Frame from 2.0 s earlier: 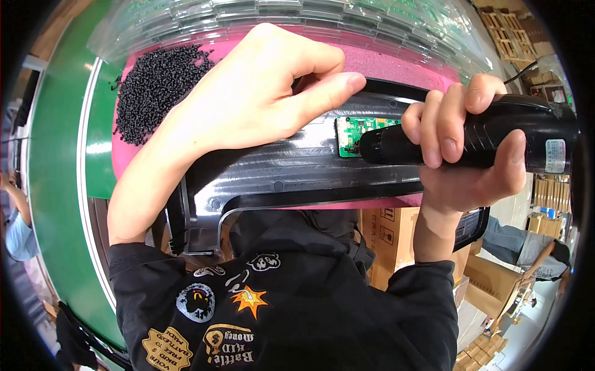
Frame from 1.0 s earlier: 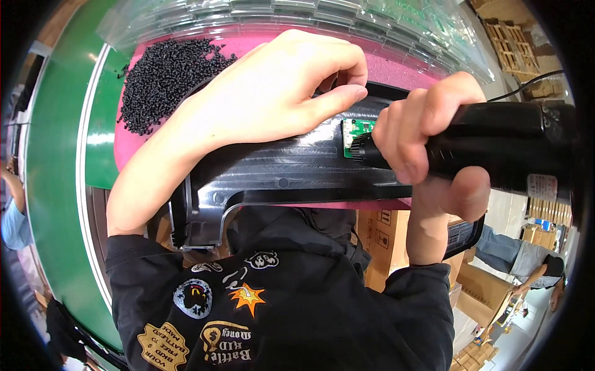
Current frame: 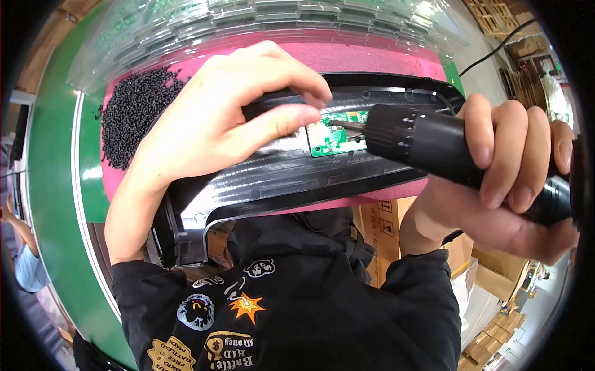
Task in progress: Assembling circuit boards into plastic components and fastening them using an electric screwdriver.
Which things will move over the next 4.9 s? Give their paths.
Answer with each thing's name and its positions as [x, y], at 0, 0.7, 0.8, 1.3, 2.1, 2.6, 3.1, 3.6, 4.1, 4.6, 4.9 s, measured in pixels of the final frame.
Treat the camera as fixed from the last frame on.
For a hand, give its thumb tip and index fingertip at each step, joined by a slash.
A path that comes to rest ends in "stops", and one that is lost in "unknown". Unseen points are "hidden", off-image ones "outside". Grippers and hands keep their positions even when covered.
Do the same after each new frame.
black electric screwdriver: [470, 153] [480, 125] [477, 125] [467, 121] [455, 90] [395, 60] stops
black plastic housing: [302, 158] [302, 158] [302, 158] [302, 158] [302, 158] [320, 155] [275, 91] hidden [28, 249] [41, 245] [41, 245]
black plastic housing: [472, 213] [472, 213] [472, 213] [472, 213] [472, 213] [472, 213] [455, 209] [456, 209] [467, 194] [333, 151] [306, 153]
left hand: [300, 117]/[318, 93] [280, 102]/[282, 93] [277, 103]/[280, 96] [272, 104]/[278, 95] [219, 12]/[239, 7] [192, 239]/[192, 258] [98, 259]/[93, 228] [47, 287]/[43, 249] [38, 241]/[41, 216] [260, 104]/[267, 54] [225, 108]/[208, 96]
right hand: [556, 259]/[559, 169] [533, 128]/[485, 85] [532, 129]/[482, 88] [530, 123]/[474, 80] [498, 46]/[476, 40] [543, 153]/[547, 142] [460, 171]/[474, 178] [443, 198]/[441, 200] [476, 190]/[472, 189] [441, 209]/[446, 210] [394, 114]/[406, 89]

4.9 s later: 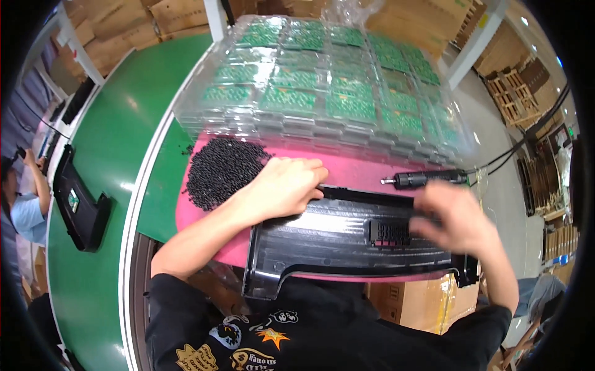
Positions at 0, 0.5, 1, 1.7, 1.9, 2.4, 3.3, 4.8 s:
black electric screwdriver: [428, 179] [428, 179] [428, 179] [428, 179] [428, 179] [428, 179] [428, 179] [388, 158]
black plastic housing: [358, 237] [347, 229] [347, 231] [317, 235] stops
green circuit board: [393, 60] [386, 58] [416, 101] [348, 210] stops
left hand: [318, 193]/[310, 182] [303, 189]/[298, 179] [314, 187]/[314, 147] [313, 223]/[318, 195] [308, 224]/[315, 196] [309, 222]/[318, 193] [306, 222]/[314, 188] [317, 193]/[320, 180]
right hand: [420, 215]/[428, 200] [401, 69]/[382, 45] [416, 111]/[434, 51] [370, 227]/[377, 194] [367, 228]/[372, 198] [370, 225]/[373, 196] [382, 213]/[395, 177] [456, 150]/[409, 103]

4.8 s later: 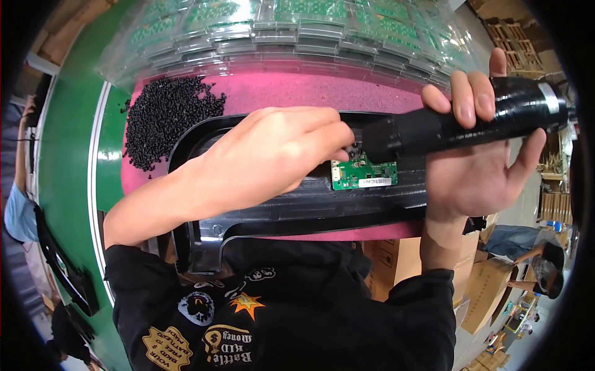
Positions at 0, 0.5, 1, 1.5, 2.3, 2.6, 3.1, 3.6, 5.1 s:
black electric screwdriver: [460, 122] [468, 176] [475, 184] [488, 141] [483, 139] [472, 186] [469, 182] [462, 165] [456, 186]
left hand: [331, 157]/[337, 139] [340, 169]/[343, 155] [332, 178]/[331, 165] [316, 190]/[317, 179] [316, 190]/[310, 181] [338, 177]/[337, 164] [341, 169]/[350, 154] [324, 139]/[328, 130] [311, 177]/[312, 164]
right hand: [549, 144]/[488, 43] [559, 220]/[542, 158] [554, 261]/[550, 174] [554, 203]/[499, 99] [551, 209]/[485, 100] [562, 244]/[526, 147] [558, 275]/[541, 163] [527, 308]/[474, 129] [490, 266]/[446, 174]

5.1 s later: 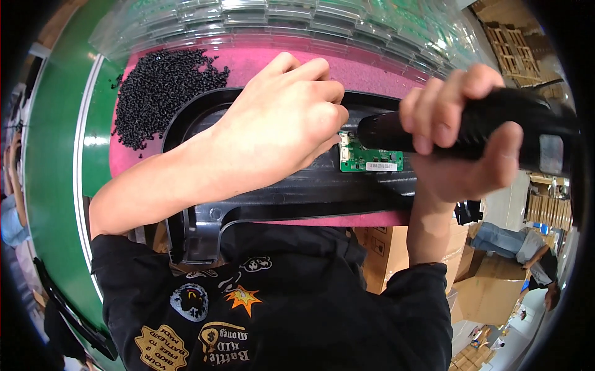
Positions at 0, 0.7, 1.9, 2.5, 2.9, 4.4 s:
black electric screwdriver: [470, 128] [473, 164] [436, 143] [485, 144] [500, 128] [488, 151]
left hand: [328, 135]/[330, 122] [361, 152]/[367, 137] [333, 133]/[335, 120] [356, 156]/[371, 122] [336, 132]/[354, 109] [25, 202]/[21, 169]
right hand: [529, 157]/[473, 88] [559, 228]/[549, 161] [480, 270]/[458, 151] [558, 238]/[552, 164] [540, 148]/[507, 104] [506, 133]/[492, 134]

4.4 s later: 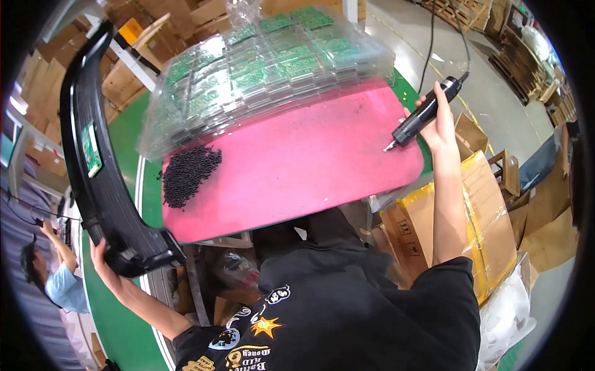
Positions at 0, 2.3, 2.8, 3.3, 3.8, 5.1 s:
black electric screwdriver: [425, 112] [392, 94] stops
black plastic housing: [98, 162] [70, 235] stops
green circuit board: [91, 149] [67, 238] stops
right hand: [436, 85]/[429, 96] [285, 155]/[277, 140] [193, 17]/outside outside [227, 28]/outside [183, 64]/outside

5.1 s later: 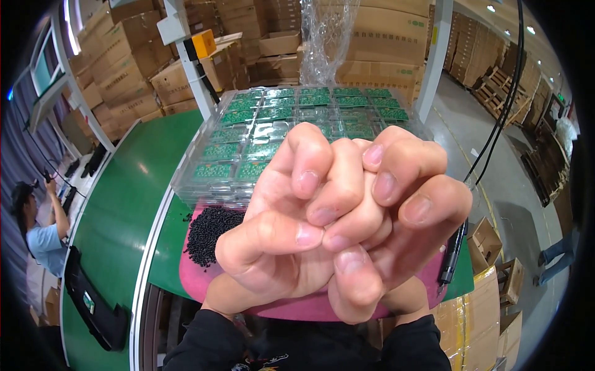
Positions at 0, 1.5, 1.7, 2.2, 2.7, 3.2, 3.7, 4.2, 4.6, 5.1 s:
left hand: [329, 236]/[304, 172] [328, 233]/[284, 193] [326, 226]/[284, 187] [324, 231]/[284, 196] [298, 213]/[265, 175] [299, 221]/[264, 180] [314, 229]/[261, 190] [343, 248]/[301, 191] [348, 253]/[303, 202] [352, 256]/[304, 209]
right hand: [330, 273]/[440, 212] [309, 262]/[368, 207] [316, 256]/[369, 198] [306, 249]/[361, 203] [301, 244]/[341, 204] [295, 248]/[352, 195] [302, 267]/[352, 218] [403, 271]/[426, 188] [396, 275]/[432, 209] [394, 276]/[432, 212]

